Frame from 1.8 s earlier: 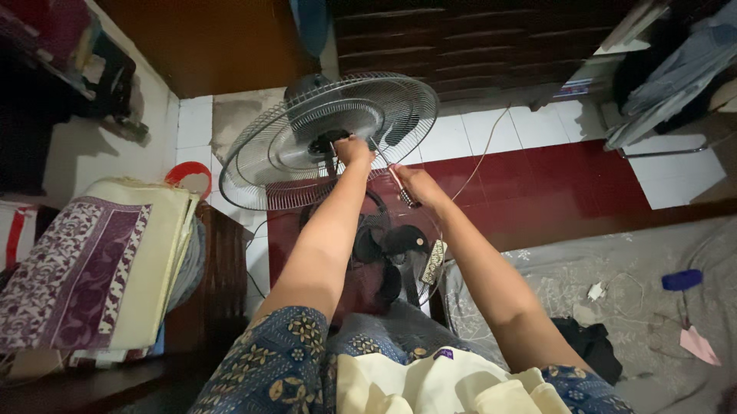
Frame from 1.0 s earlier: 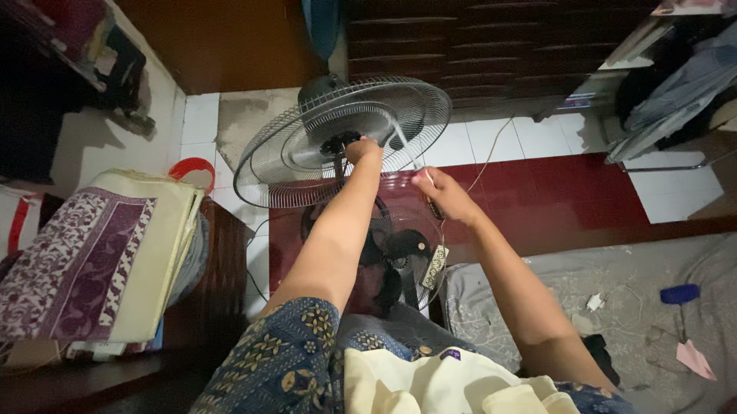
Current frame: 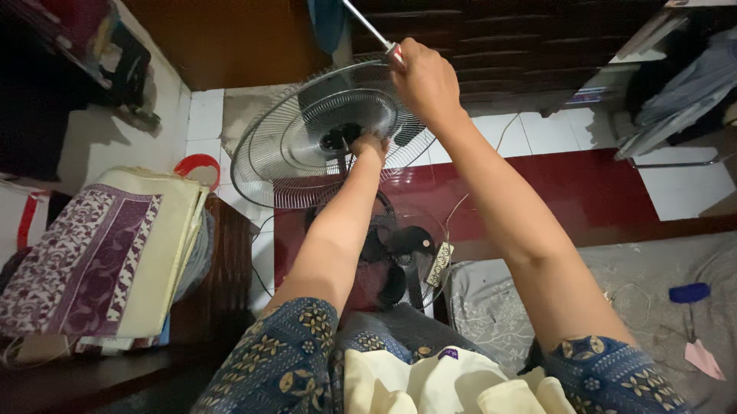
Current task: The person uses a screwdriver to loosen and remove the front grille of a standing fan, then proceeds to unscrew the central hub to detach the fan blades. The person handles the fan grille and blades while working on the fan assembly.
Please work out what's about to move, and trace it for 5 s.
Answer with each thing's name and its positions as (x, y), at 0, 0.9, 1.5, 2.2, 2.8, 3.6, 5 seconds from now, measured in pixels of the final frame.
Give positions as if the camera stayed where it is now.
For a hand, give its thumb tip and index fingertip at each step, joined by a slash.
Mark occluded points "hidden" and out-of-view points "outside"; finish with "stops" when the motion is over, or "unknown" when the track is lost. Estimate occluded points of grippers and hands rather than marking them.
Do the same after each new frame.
red-handled screwdriver: (391, 49) (404, 57) (431, 91) (345, 191) (335, 193) (333, 190) (336, 180)
standing fan head with wire grille: (340, 133) (342, 135) (347, 148) (348, 140) stops
left hand: (381, 128)/(378, 120) (387, 146)/(372, 134) (356, 167)/(358, 167) (318, 158)/(320, 153) (333, 157)/(326, 146) (332, 159)/(326, 146) (337, 170)/(333, 175)
right hand: (396, 64)/(407, 60) (408, 74)/(419, 69) (423, 105)/(431, 84) (339, 193)/(339, 206) (329, 185)/(328, 194) (329, 186)/(326, 196) (328, 186)/(335, 190)

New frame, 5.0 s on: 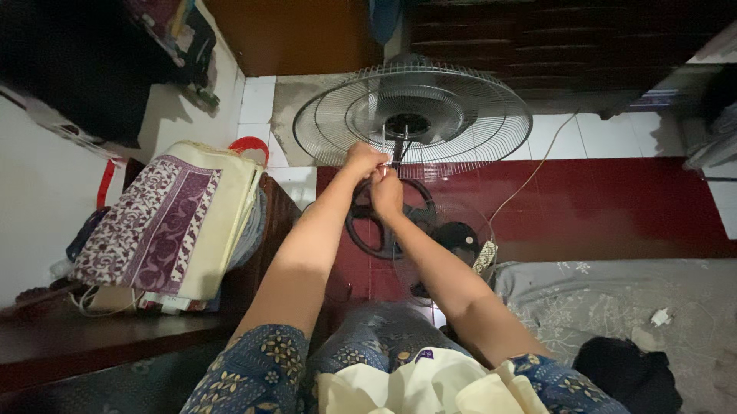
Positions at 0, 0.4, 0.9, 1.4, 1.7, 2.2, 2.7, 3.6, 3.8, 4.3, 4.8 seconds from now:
red-handled screwdriver: (383, 166) (381, 167) (377, 168) (378, 168) (380, 169) (382, 170) (383, 171) (384, 172) (382, 172) (381, 174) (387, 186)
left hand: (386, 156)/(381, 161) (383, 154)/(380, 156) (384, 155)/(378, 158) (384, 153)/(373, 160) (384, 152)/(385, 158) (385, 152)/(380, 155) (387, 152)/(381, 156) (388, 149)/(381, 156) (387, 152)/(381, 158) (387, 151)/(383, 159) (380, 133)/(381, 139)
right hand: (376, 170)/(382, 175) (386, 163)/(374, 175) (384, 164)/(368, 176) (388, 165)/(371, 173) (390, 165)/(373, 174) (390, 166)/(373, 174) (392, 165)/(375, 174) (392, 164)/(376, 175) (392, 164)/(375, 175) (387, 168)/(374, 178) (389, 183)/(381, 194)

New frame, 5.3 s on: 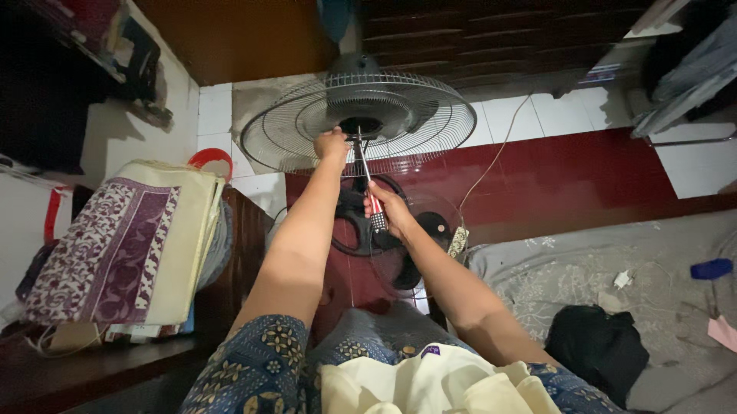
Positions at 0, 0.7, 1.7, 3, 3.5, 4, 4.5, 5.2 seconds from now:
red-handled screwdriver: (370, 185) (373, 186) (374, 182) (370, 176) (365, 170) (365, 177) stops
left hand: (339, 124)/(344, 132) (339, 126)/(342, 130) (341, 128)/(345, 132) (366, 154)/(368, 165) (359, 158)/(364, 164) (350, 152)/(353, 153) (347, 144)/(352, 154) (348, 144)/(356, 142)
right hand: (373, 183)/(366, 195) (374, 183)/(368, 195) (376, 176)/(369, 189) (372, 160)/(364, 176) (369, 163)/(359, 177) (369, 169)/(360, 182) stops

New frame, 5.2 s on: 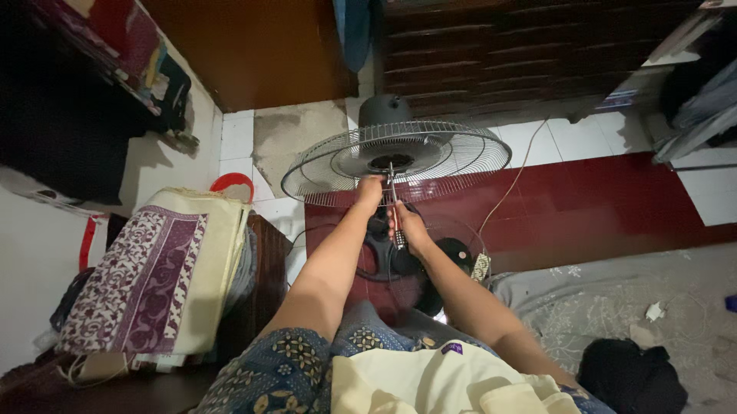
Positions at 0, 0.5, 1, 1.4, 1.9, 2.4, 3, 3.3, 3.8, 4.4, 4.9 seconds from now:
left hand: (377, 175)/(385, 172) (382, 181)/(383, 176) (378, 188)/(383, 172) (378, 189)/(384, 174) (375, 195)/(383, 169) (376, 194)/(384, 171) (373, 194)/(382, 173) (373, 194)/(381, 174) (373, 195)/(382, 173) (374, 192)/(382, 173) (376, 189)/(379, 170)

